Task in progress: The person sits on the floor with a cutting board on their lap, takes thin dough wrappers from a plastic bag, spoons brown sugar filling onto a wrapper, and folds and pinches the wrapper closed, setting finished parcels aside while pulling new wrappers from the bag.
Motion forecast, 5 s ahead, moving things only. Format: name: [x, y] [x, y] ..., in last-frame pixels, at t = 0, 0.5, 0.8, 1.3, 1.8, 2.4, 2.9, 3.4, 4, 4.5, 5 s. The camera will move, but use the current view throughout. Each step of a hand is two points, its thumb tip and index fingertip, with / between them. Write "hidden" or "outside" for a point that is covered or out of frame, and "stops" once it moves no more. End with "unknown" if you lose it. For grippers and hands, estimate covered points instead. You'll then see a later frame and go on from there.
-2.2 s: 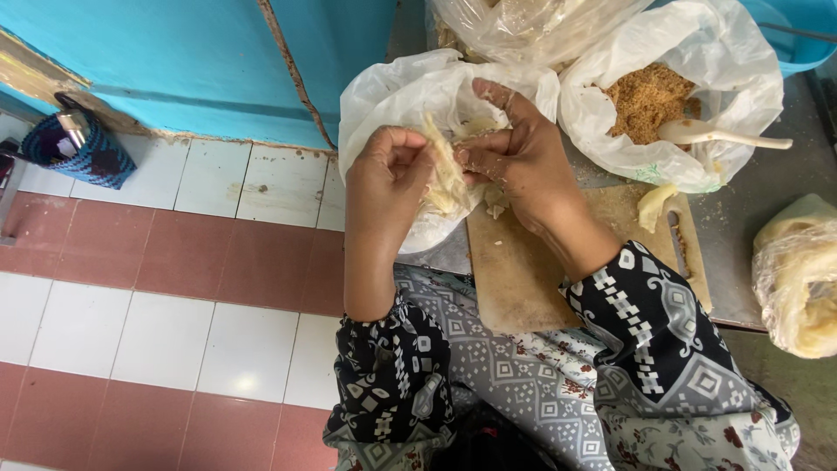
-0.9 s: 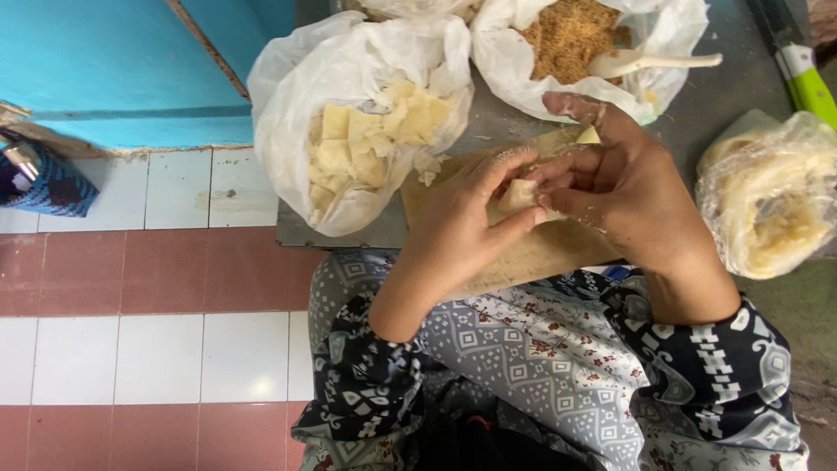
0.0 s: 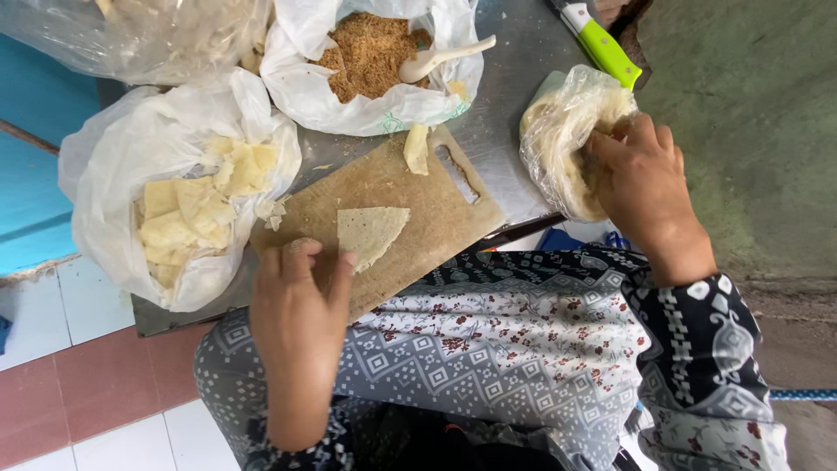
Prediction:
thin triangular dough wrapper: [368, 232] [374, 236] [355, 250] [365, 259] [386, 240] [378, 245] [384, 239] [380, 242] [373, 255] stops
white plastic spoon: [442, 56] [442, 56] [442, 56] [442, 56] [442, 56] [442, 56] [453, 55] [441, 46] [452, 95] [419, 246] [388, 274]
left hand: [343, 258]/[316, 252] [350, 254]/[337, 246] [336, 270]/[313, 235] [348, 233]/[341, 220] [351, 222]/[345, 178] [362, 247]/[349, 244] [357, 254]/[346, 225] [355, 250]/[336, 225] [351, 272]/[328, 244] stops
right hand: [609, 161]/[587, 144] [629, 163]/[600, 171] [448, 234]/[405, 230] [394, 254]/[371, 194] [441, 226]/[404, 199] [430, 238]/[371, 210] [502, 45]/[479, 23] [463, 27]/[462, 34] [499, 70]/[493, 75] [466, 236]/[461, 232] [435, 323]/[422, 314]

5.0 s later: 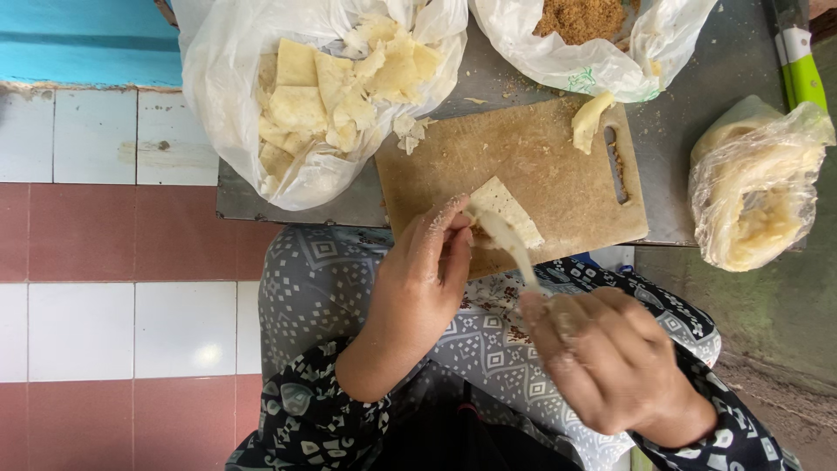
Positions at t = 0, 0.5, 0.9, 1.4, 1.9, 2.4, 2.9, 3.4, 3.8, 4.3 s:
thin triangular dough wrapper: [501, 217] [501, 220] [499, 220] [488, 214] [492, 212] [489, 210] [487, 212] [486, 207] stops
white plastic spoon: [511, 246] [557, 84] stops
left hand: [465, 234]/[460, 195] [474, 235]/[474, 199] [476, 241]/[474, 220] [476, 237]/[470, 210] [475, 239]/[473, 218] [474, 236]/[474, 211] [466, 257]/[470, 233] [466, 238]/[464, 221] [472, 219]/[462, 210] [447, 233]/[459, 220]
right hand: [542, 314]/[543, 303] [590, 158]/[601, 122] [544, 246]/[558, 240] [521, 230]/[514, 201] [508, 247]/[523, 218] [500, 248]/[510, 225] [497, 249]/[525, 227] [494, 246]/[523, 225] [496, 226]/[521, 188] [494, 242]/[510, 213]

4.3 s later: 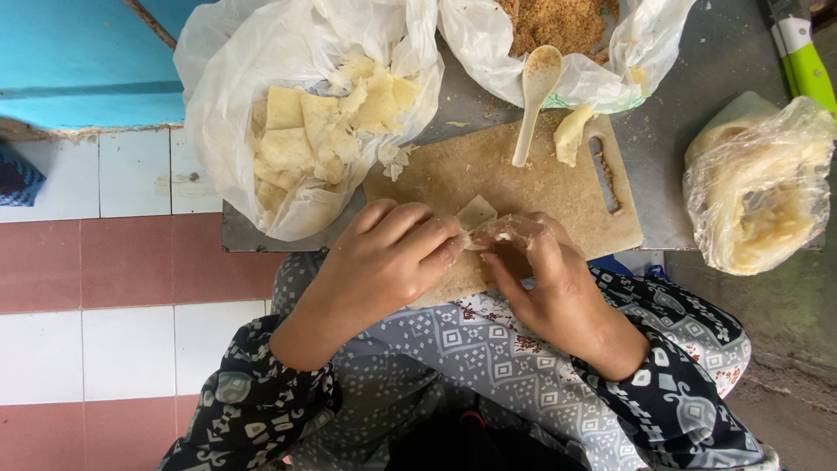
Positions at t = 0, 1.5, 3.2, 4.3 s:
left hand: [439, 252]/[449, 238] [468, 237]/[475, 189] [170, 116]/[182, 125] [373, 105]/[363, 74]
right hand: [487, 257]/[497, 230] [488, 236]/[499, 202] unknown

